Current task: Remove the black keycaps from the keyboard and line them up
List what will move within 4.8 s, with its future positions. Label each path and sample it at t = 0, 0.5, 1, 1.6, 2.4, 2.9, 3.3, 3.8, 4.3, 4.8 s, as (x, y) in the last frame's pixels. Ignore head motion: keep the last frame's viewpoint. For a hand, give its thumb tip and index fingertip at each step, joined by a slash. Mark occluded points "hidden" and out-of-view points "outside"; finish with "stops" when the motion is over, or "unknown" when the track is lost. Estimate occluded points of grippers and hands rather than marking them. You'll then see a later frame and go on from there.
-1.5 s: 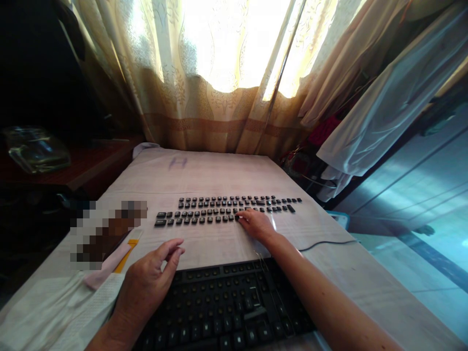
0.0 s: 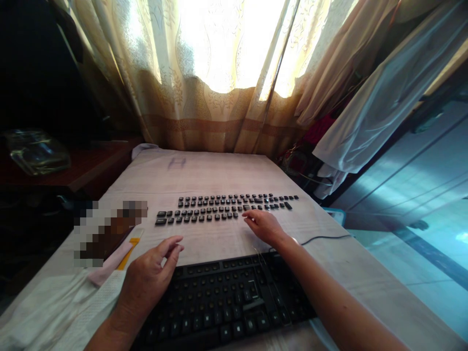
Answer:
wire keycap puller with black handle: (269, 275) (272, 286) (286, 263) (263, 274) (254, 283) (265, 268) (259, 266) (254, 273) (259, 301) (278, 288)
black keycap: hidden hidden hidden (240, 297) (240, 297) (244, 289) (236, 293) (227, 297) (223, 288) (224, 294)
left hand: (178, 248)/(181, 239) (192, 258)/(193, 251) (198, 266)/(199, 255) (193, 264)/(194, 252) (200, 274)/(200, 259) (201, 276)/(201, 259) (229, 302)/(230, 279) (228, 302)/(231, 295) (222, 293)/(225, 282) (226, 302)/(233, 290)
right hand: (246, 219)/(241, 217) (268, 265)/(256, 264) (276, 259)/(269, 256) (244, 289)/(244, 284) (236, 299)/(235, 301) (249, 278)/(248, 281) (240, 281)/(239, 286) (234, 286)/(231, 288) (239, 307)/(231, 307) (287, 281)/(271, 278)

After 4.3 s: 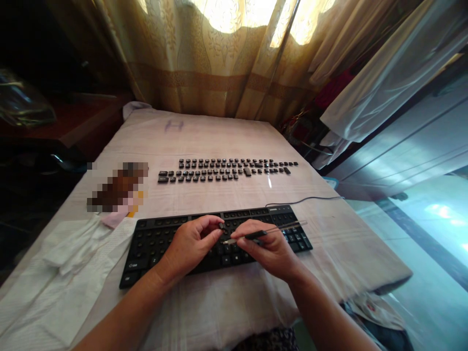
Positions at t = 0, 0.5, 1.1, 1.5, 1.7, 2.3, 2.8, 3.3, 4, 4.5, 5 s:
wire keycap puller with black handle: (255, 235) (270, 233) hidden hidden hidden hidden hidden hidden hidden hidden (271, 224)
black keycap: (223, 229) (225, 231) (229, 241) (232, 238) (230, 236) (234, 236) (237, 237) (238, 234) (237, 235) (238, 234) (243, 183)
left hand: (223, 231)/(225, 225) (227, 234)/(232, 230) (234, 240)/(226, 258) (236, 242)/(232, 244) (231, 238)/(231, 240) (224, 231)/(224, 228) (211, 219)/(210, 217) (215, 224)/(215, 223) (215, 225)/(216, 223) (214, 225)/(216, 224) (201, 211)/(202, 209)
right hand: (238, 237)/(232, 238) (278, 226)/(265, 224) (232, 246)/(228, 239) (232, 242)/(232, 238) (230, 243)/(229, 233) (243, 230)/(239, 225) (241, 240)/(237, 235) (243, 236)/(237, 233) (237, 235)/(235, 236) (236, 235)/(236, 237) (245, 181)/(242, 184)

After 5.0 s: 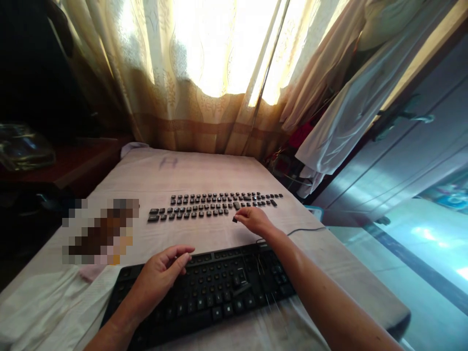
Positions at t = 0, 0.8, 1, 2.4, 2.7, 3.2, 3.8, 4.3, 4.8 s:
wire keycap puller with black handle: (264, 265) (264, 265) (264, 265) (264, 265) (264, 265) (267, 265) (276, 249) (256, 267) (249, 270)
left hand: (192, 255)/(193, 251) (192, 257)/(194, 254) (193, 256)/(194, 253) (193, 258)/(195, 256) (194, 259)/(195, 256) (199, 266)/(199, 261) (226, 294)/(231, 284) (231, 303)/(237, 299) (233, 304)/(238, 300)
right hand: (236, 217)/(234, 220) (233, 221)/(231, 222) (234, 223)/(232, 222) (237, 212)/(236, 213) (247, 223)/(245, 226) (267, 267)/(257, 267) (261, 262)/(259, 259) (246, 275)/(242, 274) (242, 276)/(237, 280)

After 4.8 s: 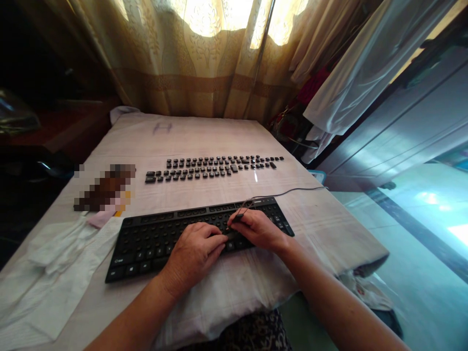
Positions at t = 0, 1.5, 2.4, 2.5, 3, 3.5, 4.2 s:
wire keycap puller with black handle: (238, 218) (245, 231) (237, 229) (240, 237) (237, 228) stops
black keycap: hidden (217, 232) (215, 220) (214, 222) (242, 185) (240, 172) (240, 173)
left hand: (222, 245)/(228, 242) (219, 236)/(220, 225) (214, 225)/(211, 219) (217, 226)/(213, 218) (187, 206)/(188, 200) (171, 212)/(173, 202) (170, 210)/(172, 202)
right hand: (231, 224)/(227, 227) (229, 236)/(222, 237) (226, 228)/(217, 216) (220, 230)/(212, 220) (243, 189)/(240, 186) (241, 174)/(238, 173) (246, 176)/(242, 173)

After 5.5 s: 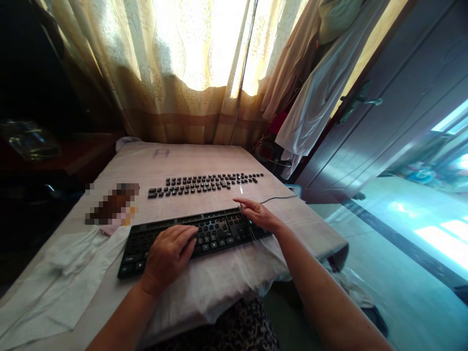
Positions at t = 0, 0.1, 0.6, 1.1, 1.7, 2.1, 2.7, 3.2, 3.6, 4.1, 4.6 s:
wire keycap puller with black handle: (246, 218) (255, 215) (266, 204) (270, 211) (273, 207) (268, 205) (258, 214) stops
left hand: (194, 240)/(199, 230) (212, 248)/(217, 231) (223, 250)/(226, 238) (227, 252)/(229, 237) (198, 242)/(202, 232) (224, 253)/(227, 238) (226, 252)/(230, 238) (226, 251)/(231, 238) (223, 252)/(229, 240) (219, 240)/(221, 228) (222, 245)/(222, 226)
right hand: (242, 210)/(232, 202) (251, 209)/(243, 207) (266, 205)/(259, 205) (260, 211)/(252, 217) (263, 205)/(261, 210) (257, 206)/(259, 207) (251, 217)/(250, 219) stops

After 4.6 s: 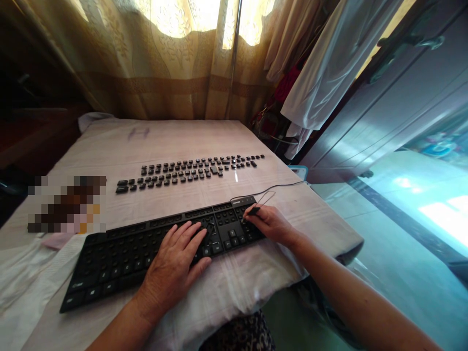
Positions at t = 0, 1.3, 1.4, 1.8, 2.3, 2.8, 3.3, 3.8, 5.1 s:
wire keycap puller with black handle: (254, 211) (246, 212) (247, 213) (254, 214) (254, 214) (260, 205) (238, 207) (217, 220) (213, 225)
black keycap: (243, 221) (243, 221) (243, 221) (243, 221) (243, 221) (245, 217) (219, 220) (200, 227) (227, 173)
left hand: (206, 256)/(206, 231) (206, 258)/(206, 233) (207, 258)/(207, 232) (206, 257)/(207, 232) (206, 257)/(207, 233) (206, 257)/(207, 232) (217, 236)/(214, 225) (199, 230)/(200, 222) (172, 223)/(176, 214)
right hand: (246, 216)/(243, 219) (241, 220)/(239, 223) (242, 220)/(239, 222) (246, 217)/(243, 220) (248, 216)/(242, 219) (251, 208)/(248, 213) (228, 211)/(222, 217) (211, 216)/(202, 212) (229, 174)/(225, 172)

